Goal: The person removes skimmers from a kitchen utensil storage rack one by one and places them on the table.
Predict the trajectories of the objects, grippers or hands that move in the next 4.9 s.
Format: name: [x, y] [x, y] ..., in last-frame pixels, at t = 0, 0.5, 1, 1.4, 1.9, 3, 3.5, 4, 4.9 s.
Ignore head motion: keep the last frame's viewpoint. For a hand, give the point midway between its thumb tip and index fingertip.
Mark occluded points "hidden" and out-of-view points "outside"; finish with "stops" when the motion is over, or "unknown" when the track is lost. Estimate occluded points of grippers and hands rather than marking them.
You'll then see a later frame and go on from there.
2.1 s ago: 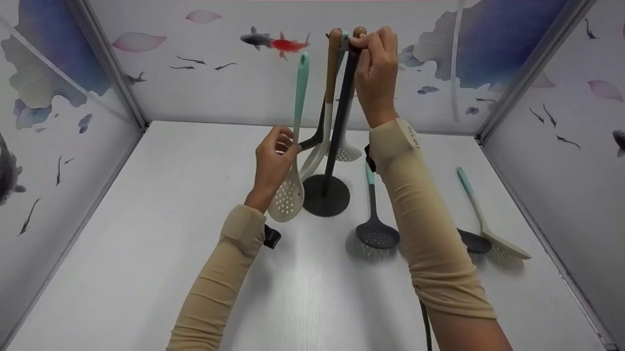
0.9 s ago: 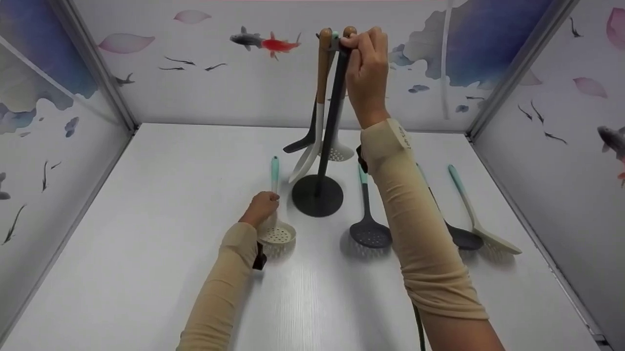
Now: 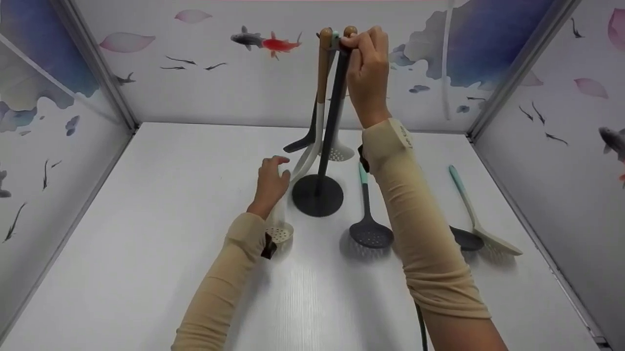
white skimmer with wooden handle: [320, 110] [320, 111] [317, 114] [313, 116] [309, 114] [285, 114] [260, 127] [235, 159] [236, 192]
left hand: [294, 167] [325, 133] [319, 135] [314, 138] [312, 138] [291, 134] [266, 143] [241, 166] [244, 203]

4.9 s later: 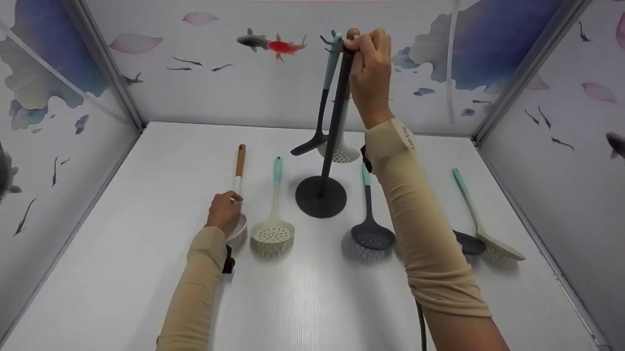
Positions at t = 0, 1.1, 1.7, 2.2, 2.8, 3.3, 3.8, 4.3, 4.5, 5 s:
black skimmer with teal handle: [323, 99] [323, 99] [323, 99] [323, 99] [323, 104] [315, 112] [312, 114] [310, 113] [304, 111] [262, 128]
left hand: [246, 203] [248, 207] [282, 164] [319, 122] [325, 116] [321, 124] [319, 125] [315, 123] [311, 120] [270, 128]
right hand: [357, 49] [357, 48] [357, 49] [358, 49] [363, 50] [368, 48] stops

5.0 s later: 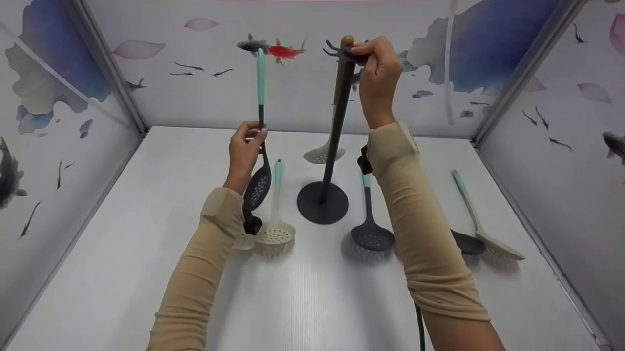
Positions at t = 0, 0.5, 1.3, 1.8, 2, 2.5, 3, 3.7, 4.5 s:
black skimmer with teal handle: [262, 130] [218, 147] [193, 180] [199, 188] [199, 191] [202, 198] [204, 199] stops
left hand: [271, 130] [227, 144] [202, 177] [208, 190] [211, 194] [217, 206] [218, 205] [245, 166] [330, 111]

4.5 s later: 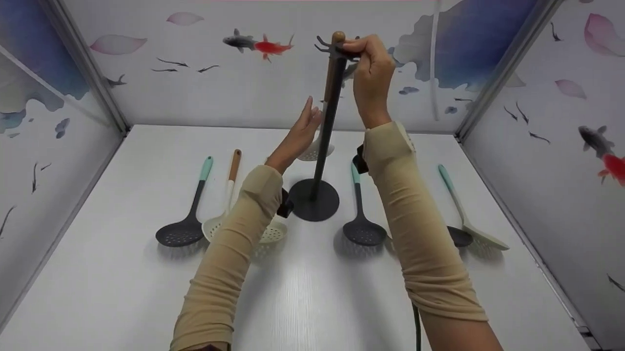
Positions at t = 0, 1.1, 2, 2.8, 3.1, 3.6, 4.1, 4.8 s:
white skimmer with wooden handle: [324, 105] [309, 108] [287, 113] [175, 128] [142, 145] [130, 159] [136, 172] [157, 193]
left hand: [321, 108] [314, 119] [291, 123] [185, 135] [153, 150] [138, 163] [148, 178] [173, 193]

